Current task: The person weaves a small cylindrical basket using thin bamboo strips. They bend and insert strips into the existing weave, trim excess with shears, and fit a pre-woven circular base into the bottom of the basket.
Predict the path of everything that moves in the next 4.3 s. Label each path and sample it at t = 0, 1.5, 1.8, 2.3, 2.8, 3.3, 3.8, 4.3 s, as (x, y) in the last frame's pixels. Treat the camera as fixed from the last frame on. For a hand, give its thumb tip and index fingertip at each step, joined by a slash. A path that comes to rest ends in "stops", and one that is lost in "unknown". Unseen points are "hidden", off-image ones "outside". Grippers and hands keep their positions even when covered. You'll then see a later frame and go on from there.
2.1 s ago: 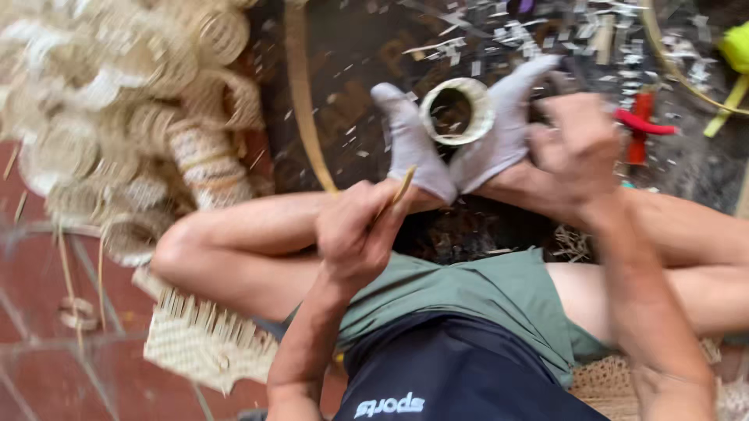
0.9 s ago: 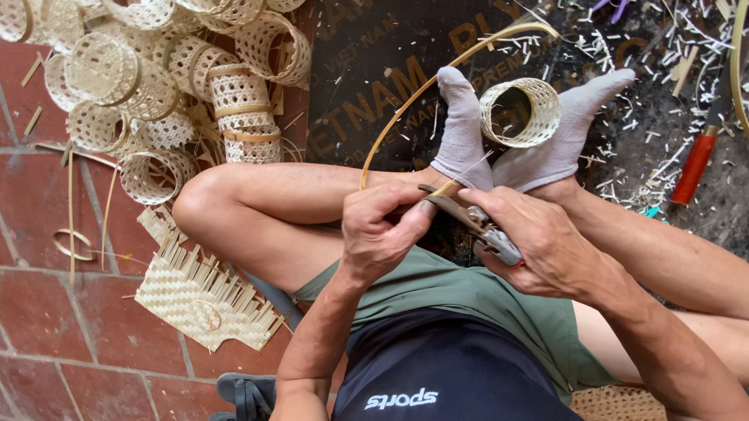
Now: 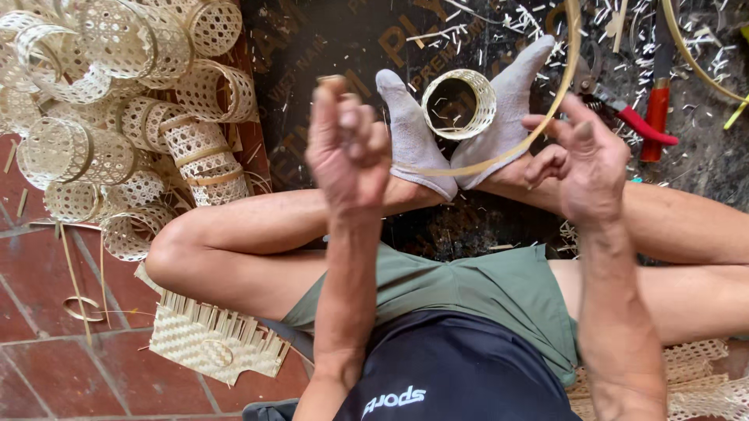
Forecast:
long bamboo strip: (550, 117) (561, 199) (564, 180) (500, 82) (308, 76) (333, 99) (399, 116) (462, 133)
left hand: (316, 99)/(336, 89) (442, 88)/(442, 77) (440, 81)/(436, 75) (436, 81)/(437, 69) (436, 82)/(436, 68) (427, 78)/(430, 55) unknown
right hand: (586, 128)/(563, 108) (498, 212)/(521, 190) (520, 184)/(564, 156) (519, 45)/(516, 59) (451, 64)/(456, 61) (470, 78)/(461, 70) unknown

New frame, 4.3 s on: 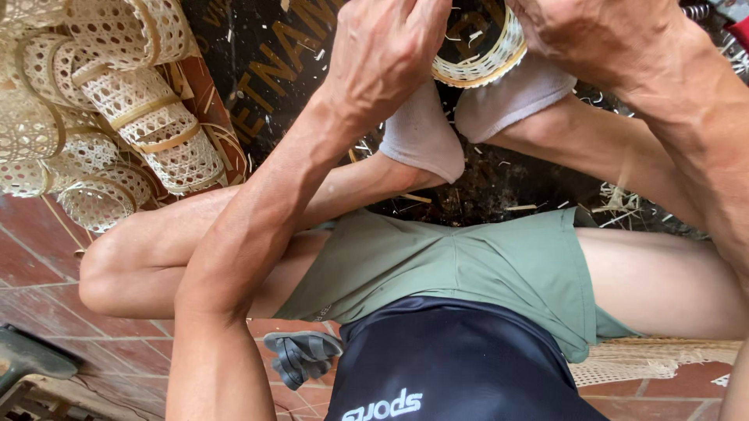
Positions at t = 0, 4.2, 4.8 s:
small woven cylindrical basket: (477, 41) (477, 8) (468, 7)
long bamboo strip: (480, 82) (318, 143) (304, 156)
left hand: (431, 10)/outside outside outside

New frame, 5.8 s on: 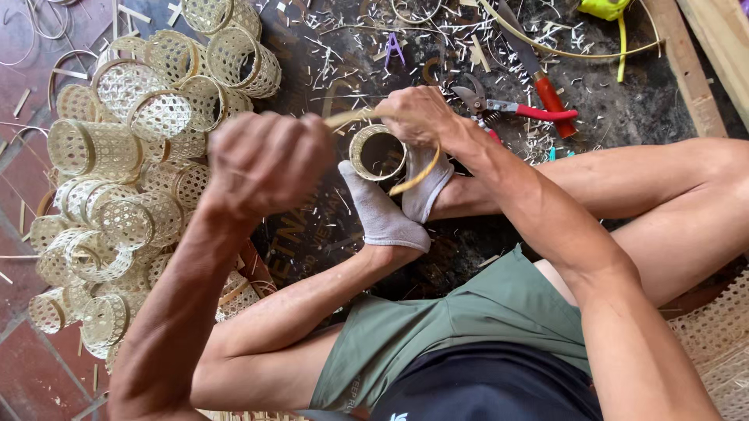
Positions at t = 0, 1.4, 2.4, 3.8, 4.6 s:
red-handled pruning shears: (497, 110) (419, 211) (491, 116) (440, 104) (440, 104)
long bamboo strip: (380, 113) (387, 149) (299, 138) (196, 199) (196, 199)
short bamboo strip: hidden hidden (295, 303) (366, 218) (394, 160)
left hand: (314, 121)/(310, 127) (363, 194)/(360, 197) (229, 173)/(233, 184) (296, 195)/(288, 177) (328, 144)/(320, 133)
right hand: (375, 110)/(361, 105) (421, 235)/(402, 194) (482, 138)/(484, 93) (431, 190)/(429, 184) (417, 92)/(420, 89)

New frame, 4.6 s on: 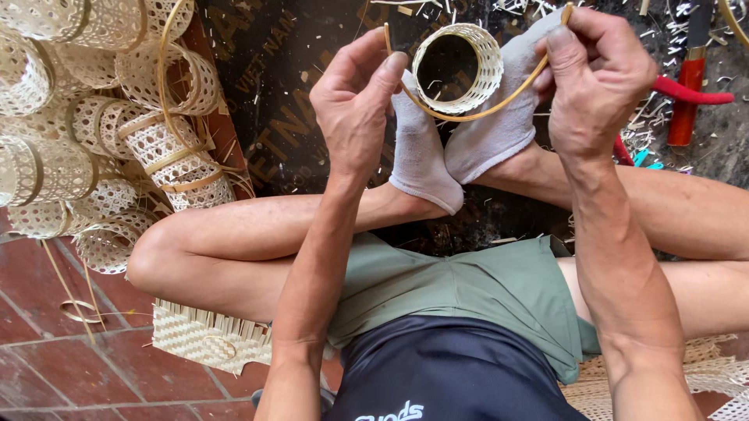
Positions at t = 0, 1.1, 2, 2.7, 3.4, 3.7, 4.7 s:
small woven cylindrical basket: (456, 70) (456, 70) (465, 84) (460, 77) (456, 79) stops
short bamboo strip: (474, 117) (586, 194) (727, 102) (629, 60) (638, 80) (639, 69) (645, 88)
left hand: (397, 58)/(389, 32) (386, 110)/(378, 90) (430, 75)/(430, 65) (422, 66)/(427, 57) (427, 77)/(429, 53) (424, 81)/(429, 48) (414, 68)/(418, 57)
right hand: (555, 29)/(560, 24) (728, 225)/(687, 222) (746, 139)/(734, 143) (489, 57)/(492, 50) (493, 61)/(491, 64) (493, 47)/(505, 73) (502, 75)/(530, 55)

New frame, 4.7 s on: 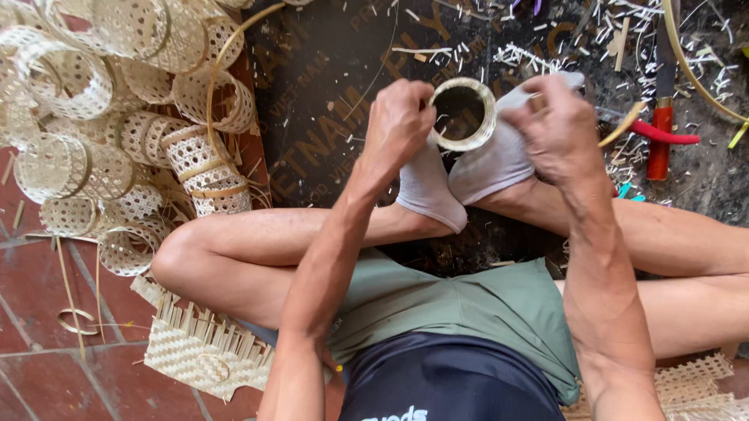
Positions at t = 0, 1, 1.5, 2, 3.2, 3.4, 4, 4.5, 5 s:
short bamboo strip: (620, 126) (506, 254) (490, 218) (514, 212) (464, 91) stops
left hand: (428, 103)/(431, 95) (393, 174)/(411, 166) (396, 198)/(427, 195) (421, 204)/(439, 204) (430, 181)/(444, 158) (431, 177)/(444, 153) (432, 180)/(438, 158) (428, 178)/(432, 163) (430, 181)/(430, 166)
right hand: (502, 112)/(525, 98) (673, 210)/(612, 200) (571, 164)/(554, 171) (614, 161)/(585, 158) (485, 181)/(478, 164) (487, 182)/(477, 162) (480, 175)/(471, 155) (458, 160)/(453, 139) (458, 146)/(467, 149)

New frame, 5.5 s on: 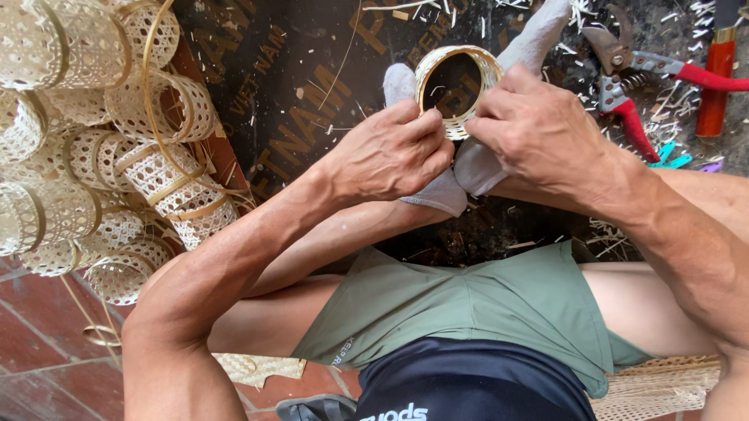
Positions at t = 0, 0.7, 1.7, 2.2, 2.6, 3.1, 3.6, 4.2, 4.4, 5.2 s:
small woven cylindrical basket: (459, 90) (467, 86) (468, 89) (478, 132) (425, 191) (412, 179) (423, 188) (420, 192) (424, 192) (439, 182)
short bamboo strip: (459, 49) (461, 49) (466, 96) (474, 129) (434, 175) (420, 135) (401, 157) (430, 168) (434, 171) (447, 159)
left hand: (429, 167)/(435, 142) (466, 134)/(459, 129) (451, 174)/(458, 156) (450, 222)/(467, 194) (415, 250)/(423, 235) (426, 229)/(414, 216) (435, 236)/(423, 229) (413, 249)/(420, 240) (418, 252)/(422, 242) (426, 237)/(434, 230)
right hand: (491, 140)/(477, 129) (489, 136)/(494, 132) (498, 161)/(487, 139) (519, 202)/(508, 183) (481, 229)/(477, 218) (462, 223)/(463, 190) (455, 140)/(469, 142) (473, 232)/(456, 217) (484, 233)/(468, 221) (503, 228)/(483, 216)

